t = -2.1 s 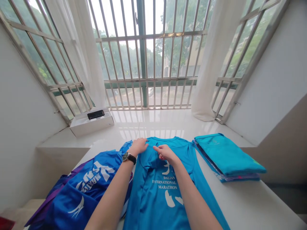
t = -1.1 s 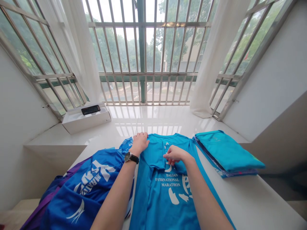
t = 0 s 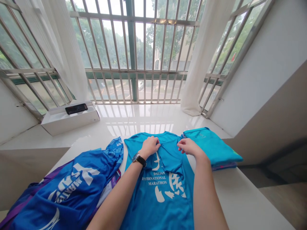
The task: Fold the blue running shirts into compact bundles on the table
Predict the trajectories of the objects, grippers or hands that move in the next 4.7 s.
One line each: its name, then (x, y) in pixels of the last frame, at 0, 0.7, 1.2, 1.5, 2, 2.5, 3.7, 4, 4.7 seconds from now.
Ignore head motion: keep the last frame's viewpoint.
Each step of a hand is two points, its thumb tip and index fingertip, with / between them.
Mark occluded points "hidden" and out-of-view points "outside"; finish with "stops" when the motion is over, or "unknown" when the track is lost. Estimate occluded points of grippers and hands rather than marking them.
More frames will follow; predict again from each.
left hand: (159, 144)/(158, 144) (158, 145)/(158, 141) (155, 142)/(157, 139) (152, 147)/(150, 146) (150, 147)/(148, 147) (154, 148)/(151, 151) (156, 142)/(155, 144) (155, 141)/(155, 144) (154, 152)/(151, 151)
right hand: (178, 146)/(177, 148) (173, 141)/(172, 140) (171, 142)/(170, 141) (159, 169)/(163, 169) (160, 162)/(162, 166) (160, 170)/(162, 168) (165, 171)/(167, 172) stops

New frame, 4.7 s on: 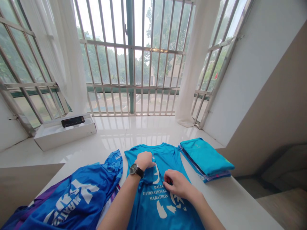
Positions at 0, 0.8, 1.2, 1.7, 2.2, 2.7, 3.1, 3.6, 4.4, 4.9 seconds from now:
turquoise marathon running shirt: (159, 189) (159, 193) (160, 191) (164, 185) (163, 186) (162, 187) stops
left hand: (154, 164)/(150, 163) (160, 156)/(156, 153) (158, 155)/(158, 154) (159, 156)/(158, 156) (159, 157)/(158, 156) (158, 155)/(158, 155) (158, 153)/(157, 152) (157, 154)/(157, 152) (163, 162)/(161, 153) (169, 168)/(167, 156)
right hand: (165, 183)/(167, 184) (164, 181)/(166, 184) (164, 174)/(166, 179) (176, 154)/(171, 149) (174, 155)/(172, 153) (171, 150)/(171, 151) (172, 148)/(173, 150) (172, 145)/(171, 144) (168, 159)/(173, 151) (170, 159)/(174, 151)

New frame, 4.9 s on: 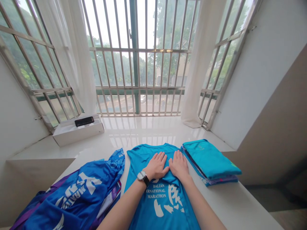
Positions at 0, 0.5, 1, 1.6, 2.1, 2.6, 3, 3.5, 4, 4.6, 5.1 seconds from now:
turquoise marathon running shirt: (161, 188) (158, 207) (157, 207) (159, 209) (160, 200) (158, 184) (161, 186) stops
left hand: (170, 168)/(168, 157) (144, 178)/(146, 173) (151, 181)/(151, 180) (151, 187)/(152, 179) outside/(144, 222) (137, 225)/(142, 207) (131, 144)/(128, 149) (135, 149)/(134, 148) (141, 145)/(137, 148) (139, 147)/(134, 152) (136, 149)/(132, 151)
right hand: (172, 159)/(176, 152) (166, 159)/(165, 155) (159, 181)/(161, 176) (161, 177)/(162, 181) (139, 155)/(139, 153) (134, 152)/(139, 154) (135, 156)/(140, 155) (138, 159)/(141, 154) (147, 159)/(147, 154) (150, 154)/(152, 153) (149, 154)/(150, 153)

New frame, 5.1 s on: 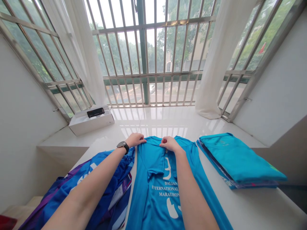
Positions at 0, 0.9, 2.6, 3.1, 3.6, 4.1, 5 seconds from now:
turquoise marathon running shirt: (173, 182) outside outside outside outside outside outside
left hand: (146, 141)/(142, 142) outside outside outside unknown
right hand: (160, 146)/(161, 145) (155, 161)/(156, 161) unknown

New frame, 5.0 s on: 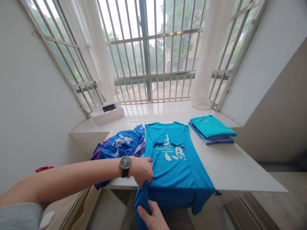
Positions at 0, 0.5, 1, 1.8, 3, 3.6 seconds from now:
turquoise marathon running shirt: (172, 162) (172, 163) (172, 160) (169, 151) (171, 156) (171, 155)
left hand: (144, 188)/(142, 185) (148, 189)/(150, 189) (155, 182)/(155, 176) (155, 174)/(156, 168) (158, 169)/(155, 169) (147, 160)/(148, 167)
right hand: (140, 207)/(139, 201) (142, 200)/(140, 197) unknown

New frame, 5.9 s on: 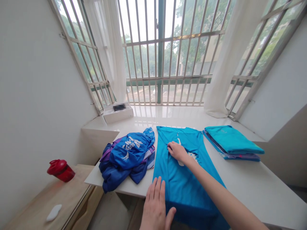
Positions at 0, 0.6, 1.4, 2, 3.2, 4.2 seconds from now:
turquoise marathon running shirt: (184, 170) (182, 165) (179, 161) (178, 160) (180, 161) (180, 165)
right hand: (168, 147)/(168, 148) (176, 133)/(176, 131) (177, 133)/(176, 134) (179, 135)/(177, 134) (198, 134)/(197, 133) (192, 133)/(192, 132)

